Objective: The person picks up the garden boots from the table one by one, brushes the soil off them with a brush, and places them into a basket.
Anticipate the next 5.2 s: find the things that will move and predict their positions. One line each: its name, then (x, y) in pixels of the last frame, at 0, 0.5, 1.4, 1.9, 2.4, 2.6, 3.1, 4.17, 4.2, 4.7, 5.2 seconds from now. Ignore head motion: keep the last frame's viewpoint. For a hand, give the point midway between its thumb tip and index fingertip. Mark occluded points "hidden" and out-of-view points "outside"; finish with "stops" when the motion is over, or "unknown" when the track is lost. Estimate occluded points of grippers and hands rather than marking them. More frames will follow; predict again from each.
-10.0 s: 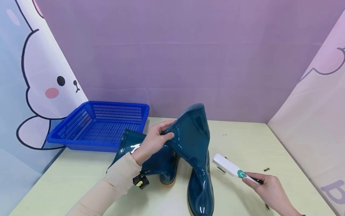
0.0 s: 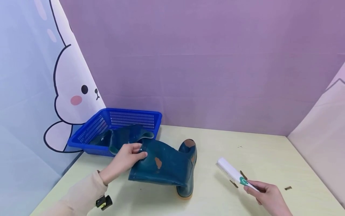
teal rubber boot with soil patches: (169, 165) (172, 163) (179, 168) (190, 153) (186, 158) (183, 161) (182, 164) (181, 166) (181, 166) (182, 165) (182, 163)
white and green brush: (237, 176) (238, 175) (234, 173) (246, 175) (245, 176) (243, 176) (229, 170) (192, 165) (192, 165) (197, 168) (197, 162)
left hand: (144, 152) (155, 146) (165, 154) (190, 123) (173, 134) (165, 139) (157, 150) (159, 149) stops
right hand: (244, 184) (244, 183) (241, 182) (253, 183) (251, 185) (248, 184) (235, 178) (196, 171) (197, 172) (203, 176) (203, 171)

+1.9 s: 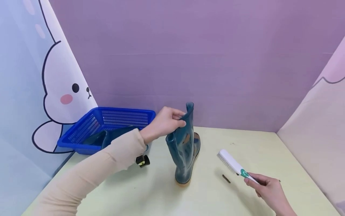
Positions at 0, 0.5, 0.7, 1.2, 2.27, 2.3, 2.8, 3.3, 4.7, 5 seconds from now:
teal rubber boot with soil patches: (184, 150) (181, 156) (178, 159) (177, 161) (176, 163) (176, 163) (176, 163) stops
white and green brush: (238, 169) (237, 171) (235, 171) (221, 165) (186, 161) (186, 161) (192, 164) (191, 159) (190, 157) (187, 156)
left hand: (185, 120) (168, 131) (160, 137) (152, 148) (153, 147) (153, 147) (154, 147) (154, 147) (155, 144) (155, 144)
right hand: (244, 177) (242, 179) (240, 178) (228, 173) (191, 168) (191, 168) (197, 172) (197, 167) (196, 164) (192, 164)

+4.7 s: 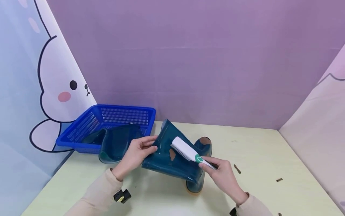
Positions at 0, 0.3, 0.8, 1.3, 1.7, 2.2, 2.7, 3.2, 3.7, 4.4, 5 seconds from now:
white and green brush: (193, 155) (189, 154) (191, 161) (197, 159) (190, 156) (194, 161) (199, 163) (191, 156) (191, 161) (197, 164) (198, 157)
right hand: (199, 162) (195, 162) (197, 169) (203, 167) (196, 163) (199, 168) (205, 170) (198, 164) (196, 168) (203, 171) (203, 164)

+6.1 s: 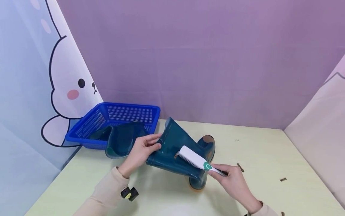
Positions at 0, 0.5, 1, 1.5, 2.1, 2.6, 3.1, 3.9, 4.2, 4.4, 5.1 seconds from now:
white and green brush: (202, 163) (204, 162) (198, 157) (202, 162) (208, 160) (200, 160) (213, 167) (206, 163) (211, 166) (216, 168) (230, 168)
right hand: (208, 170) (210, 168) (203, 163) (208, 168) (213, 166) (206, 167) (219, 173) (212, 170) (217, 173) (221, 175) (237, 175)

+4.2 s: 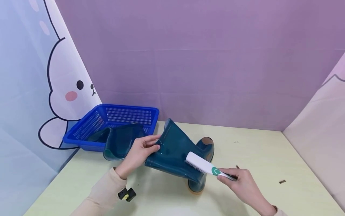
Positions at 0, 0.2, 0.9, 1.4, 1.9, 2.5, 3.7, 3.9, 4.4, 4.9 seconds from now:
teal rubber boot with soil patches: (180, 157) (180, 157) (180, 157) (181, 157) (176, 150) (166, 149) (162, 150) (162, 150) (160, 150) (159, 151)
white and green brush: (210, 168) (215, 170) (229, 170) (218, 170) (225, 171) (221, 171) (214, 162) (210, 158) (197, 161) (203, 165)
left hand: (159, 141) (160, 141) (160, 140) (160, 139) (158, 125) (150, 119) (137, 129) (136, 130) (133, 130) (130, 130)
right hand: (216, 175) (220, 177) (235, 177) (224, 177) (231, 178) (227, 178) (219, 168) (214, 165) (202, 168) (208, 173)

